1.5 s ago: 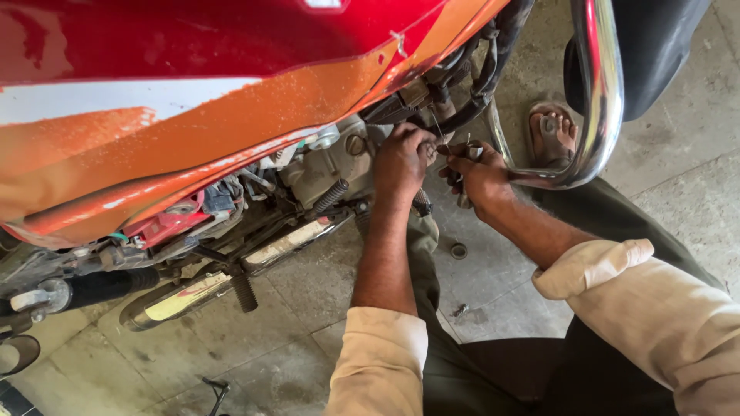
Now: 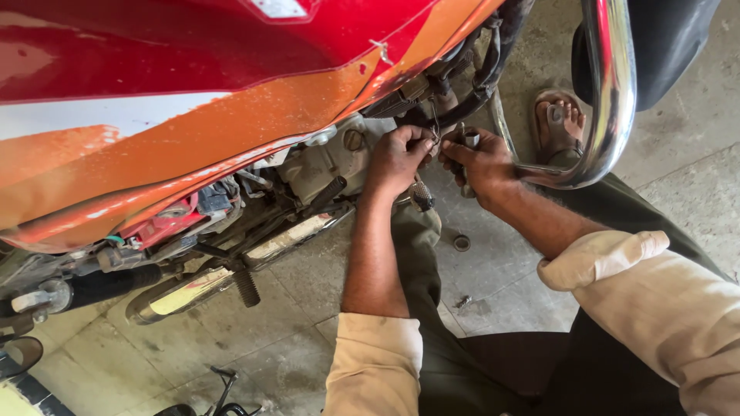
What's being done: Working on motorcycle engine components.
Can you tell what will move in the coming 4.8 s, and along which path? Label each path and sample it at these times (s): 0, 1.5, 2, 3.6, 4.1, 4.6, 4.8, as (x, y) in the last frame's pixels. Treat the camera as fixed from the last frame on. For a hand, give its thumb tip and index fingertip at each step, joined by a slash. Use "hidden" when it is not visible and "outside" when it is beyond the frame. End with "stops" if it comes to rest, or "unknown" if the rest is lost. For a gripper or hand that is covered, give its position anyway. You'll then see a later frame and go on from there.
metal tubular socket spanner: (469, 163) (465, 165) (459, 165) (451, 177) (448, 175) (445, 174) (433, 177)
left hand: (429, 140)/(430, 141) (435, 137)/(432, 143) (427, 137)/(426, 152) (422, 165)/(423, 152) (451, 166)/(445, 170) unknown

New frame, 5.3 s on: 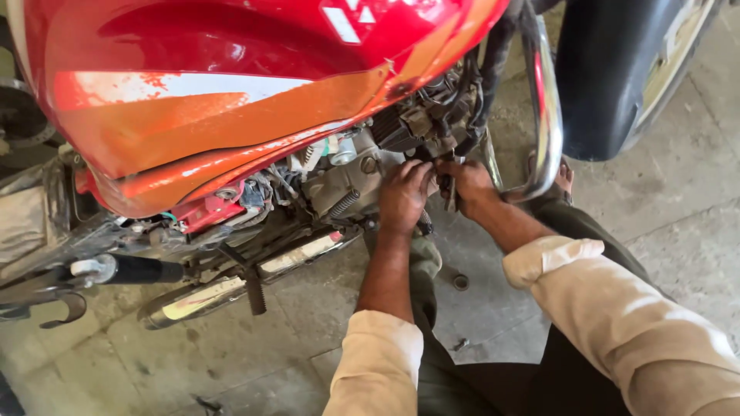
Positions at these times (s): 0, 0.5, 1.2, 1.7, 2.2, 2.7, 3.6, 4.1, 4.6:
metal tubular socket spanner: (452, 188) (454, 198) hidden hidden (463, 169) (462, 175) (455, 170) stops
thin metal binding wire: hidden hidden hidden hidden (442, 135) (436, 149) (432, 158) stops
left hand: (430, 174)/(428, 165) (414, 180)/(406, 176) (426, 169)/(425, 157) (417, 165)/(422, 169) (416, 170)/(411, 148) (431, 157)/(422, 158) (422, 177)/(421, 167) stops
right hand: (441, 165)/(439, 167) (437, 179)/(436, 180) (435, 161)/(439, 165) (432, 159)/(436, 158) (450, 168)/(448, 143) (438, 163)/(443, 158) (434, 167)/(437, 166) stops

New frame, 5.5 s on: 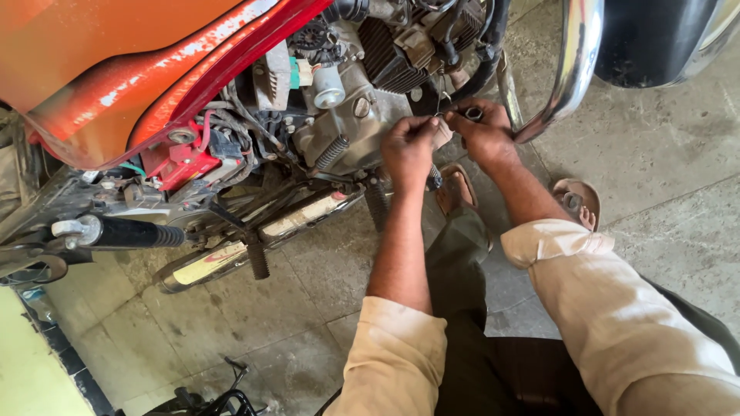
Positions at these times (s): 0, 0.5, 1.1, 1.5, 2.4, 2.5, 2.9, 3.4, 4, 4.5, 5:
metal tubular socket spanner: (472, 119) (476, 127) (467, 137) (473, 136) (465, 131) (465, 130) (464, 122) (462, 122) (467, 150) (463, 147) (462, 148)
thin metal binding wire: (441, 103) (445, 99) (443, 100) (451, 100) (451, 97) stops
left hand: (434, 120)/(431, 120) (439, 107)/(442, 110) (438, 109)/(444, 112) (448, 113)/(452, 112) (434, 118)/(433, 108) (435, 119)/(434, 108) (437, 116)/(437, 109) (438, 109)/(441, 111) (440, 115)/(448, 119) (437, 128)/(427, 106) (434, 115)/(433, 110)

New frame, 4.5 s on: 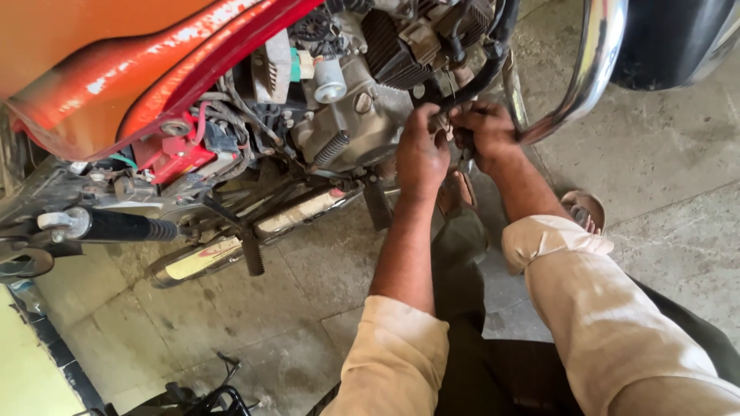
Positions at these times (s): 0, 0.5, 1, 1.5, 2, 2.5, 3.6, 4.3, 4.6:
left hand: (441, 130)/(433, 108) (439, 117)/(438, 112) (447, 121)/(442, 111) (437, 120)/(443, 123) (444, 123)/(439, 109) (426, 120)/(434, 129) (430, 126)/(435, 124) (436, 115)/(438, 122) (438, 127)/(432, 114)

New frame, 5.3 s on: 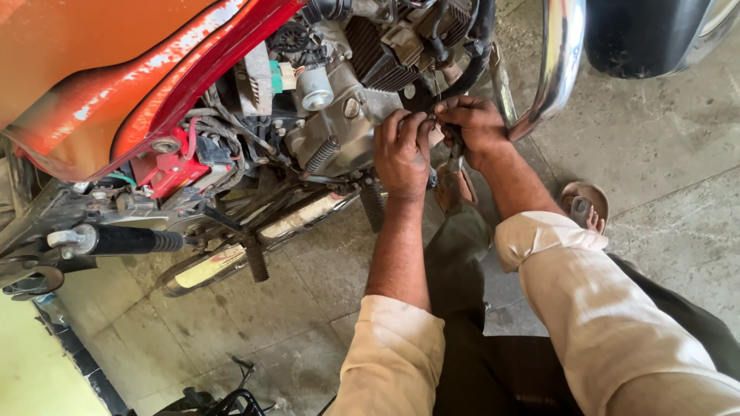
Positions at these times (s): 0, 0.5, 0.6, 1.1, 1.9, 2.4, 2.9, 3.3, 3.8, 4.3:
metal tubular socket spanner: (456, 150) (459, 149) (458, 151) (458, 152) (458, 159) (455, 162) (453, 161) (456, 162) (457, 166) (449, 156)
left hand: (429, 119)/(419, 112) (421, 127)/(418, 122) (420, 130)/(414, 120) (429, 122)/(427, 125) (424, 119)/(426, 118) (424, 110)/(423, 110) (409, 111)/(416, 113) (413, 109)/(423, 113) (421, 114)/(419, 103) (410, 113)/(411, 103)
right hand: (439, 109)/(441, 112) (439, 112)/(438, 111) (439, 112)/(440, 111) (439, 114)/(439, 115) (440, 124)/(440, 112) (435, 131)/(432, 117) (447, 123)/(443, 110) (448, 129)/(442, 117) (438, 128)/(439, 120) (453, 120)/(452, 105)

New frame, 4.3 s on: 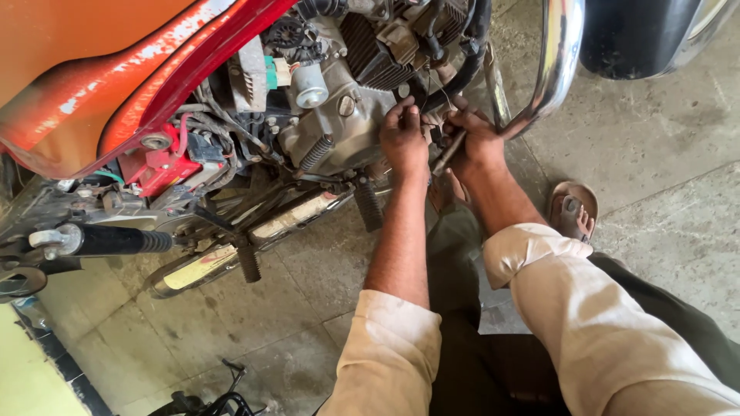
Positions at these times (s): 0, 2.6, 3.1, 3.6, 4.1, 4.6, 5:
metal tubular socket spanner: (450, 151) (505, 162) stops
black electrical tape roll: hidden (471, 211) (476, 206) (446, 188) (433, 227) (424, 198) (414, 198)
right hand: (455, 115)/(454, 100) (499, 208)/(499, 200) (483, 213)/(485, 209) (442, 205)/(444, 198) (446, 248)/(437, 232) (451, 205)/(439, 199) (441, 209)/(433, 196)

